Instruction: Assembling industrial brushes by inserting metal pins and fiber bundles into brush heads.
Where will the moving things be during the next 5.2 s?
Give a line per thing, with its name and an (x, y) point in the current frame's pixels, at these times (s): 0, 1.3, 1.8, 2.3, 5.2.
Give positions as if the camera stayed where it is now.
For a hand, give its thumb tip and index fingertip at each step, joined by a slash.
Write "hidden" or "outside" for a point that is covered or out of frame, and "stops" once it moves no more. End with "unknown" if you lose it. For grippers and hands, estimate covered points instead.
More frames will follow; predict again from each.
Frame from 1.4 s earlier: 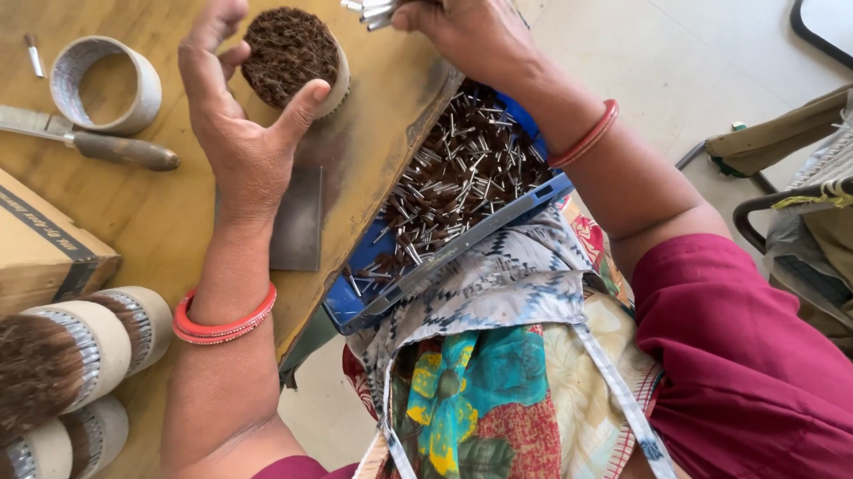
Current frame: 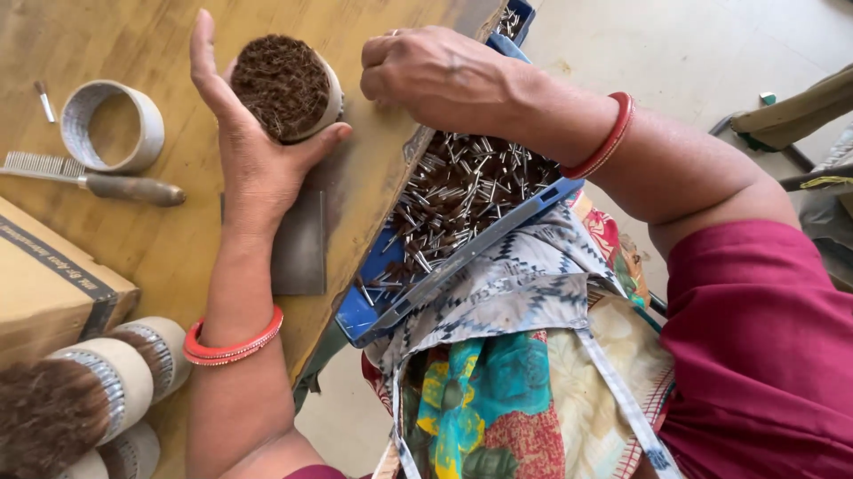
brown bristle bundle in a cream ring: (287, 89) (284, 115) (279, 118) (271, 113) (262, 137)
left hand: (352, 134)/(197, 34) (338, 135)/(210, 48) (296, 153)/(224, 79) (299, 159)/(219, 83) (318, 160)/(170, 117)
right hand: (400, 87)/(386, 94) (330, 217)/(236, 87) unknown

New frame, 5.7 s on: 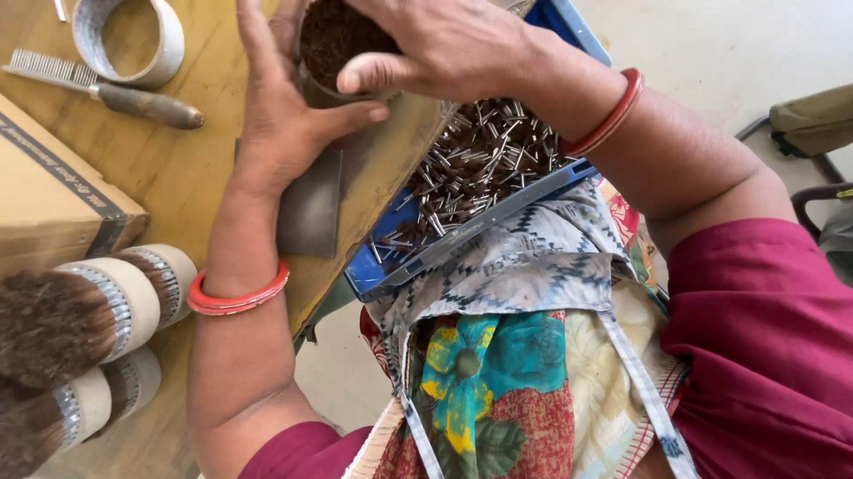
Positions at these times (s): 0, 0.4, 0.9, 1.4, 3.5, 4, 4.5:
brown bristle bundle in a cream ring: (346, 51) (352, 54) (350, 70) (310, 62) (333, 51) (321, 74) (321, 81)
left hand: (387, 99)/outside (363, 102)/(304, 4) (357, 131)/(281, 24) (325, 133)/outside (341, 109)/(284, 2) (342, 123)/(286, 27) (352, 130)/(271, 37)

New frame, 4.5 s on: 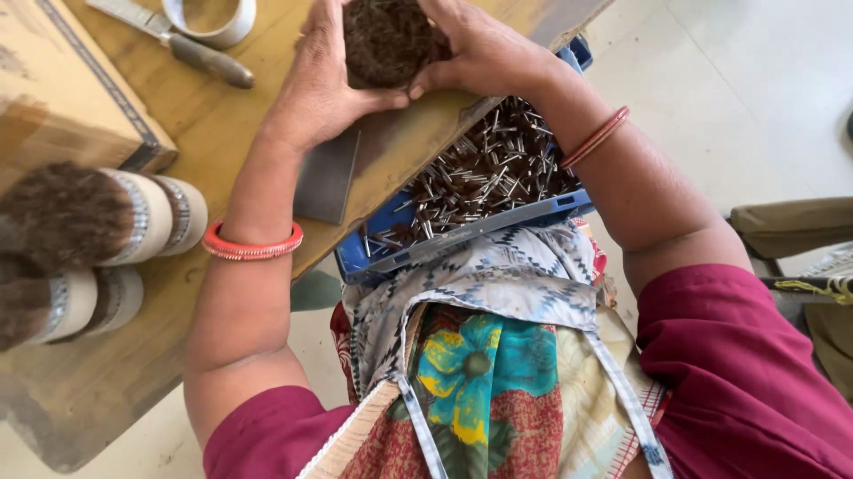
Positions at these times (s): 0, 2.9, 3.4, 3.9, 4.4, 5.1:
brown bristle bundle in a cream ring: (391, 43) (245, 64) (255, 74) (253, 80) (242, 84) (169, 89)
left hand: (405, 99)/outside (300, 85)/(185, 36) (310, 101)/(220, 49) (309, 104)/(220, 54) (297, 109)/(192, 53) (282, 117)/(126, 46)

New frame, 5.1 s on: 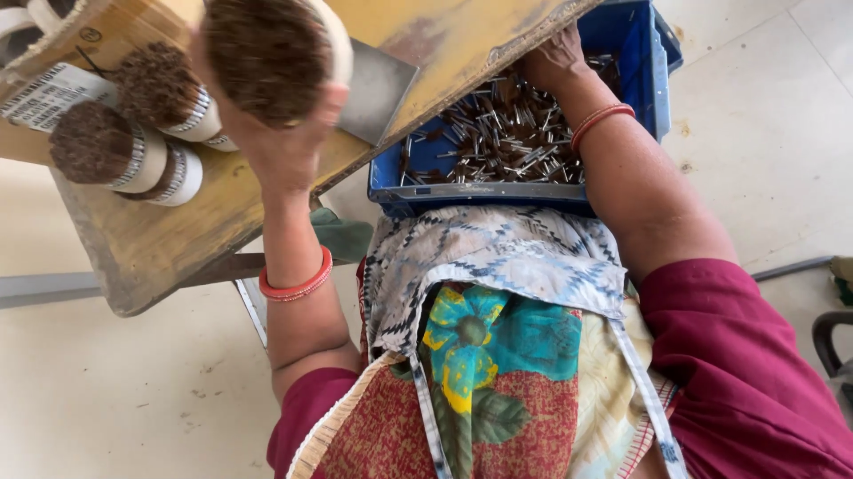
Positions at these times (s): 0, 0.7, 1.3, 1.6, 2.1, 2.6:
brown bristle bundle in a cream ring: (277, 56) (348, 73) (359, 81) (341, 63) (344, 78) (336, 64)
left hand: (363, 95)/(253, 15) (384, 97)/(292, 34) (374, 98)/(304, 40) (370, 94)/(296, 39) (390, 106)/(306, 25) (362, 89)/(285, 25)
right hand: (527, 40)/(526, 15) (520, 41)/(521, 22) (519, 44)/(517, 20) (518, 45)/(515, 21) (512, 49)/(512, 27) (513, 51)/(511, 30)

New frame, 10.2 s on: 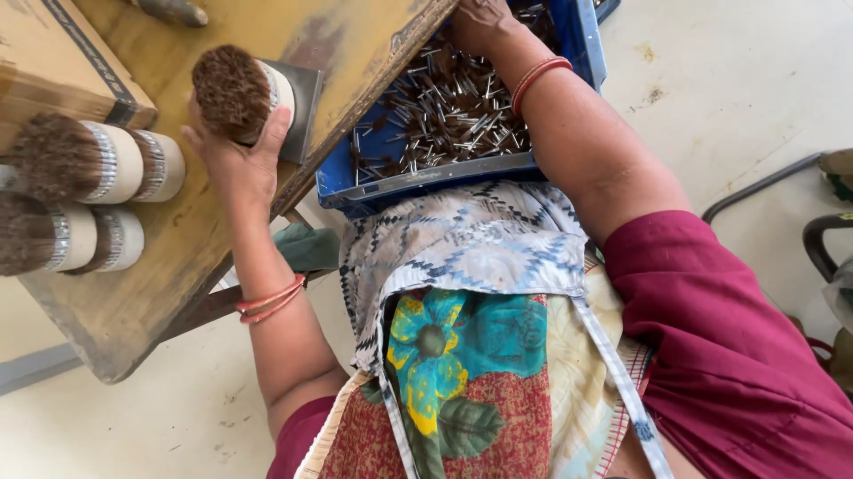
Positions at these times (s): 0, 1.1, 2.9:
brown bristle bundle in a cream ring: (243, 96) (230, 118) (230, 118)
left hand: (270, 115)/(180, 74) (258, 135)/(154, 117) outside
right hand: (440, 21)/(444, 14) (444, 23)/(434, 6) (445, 10)/outside

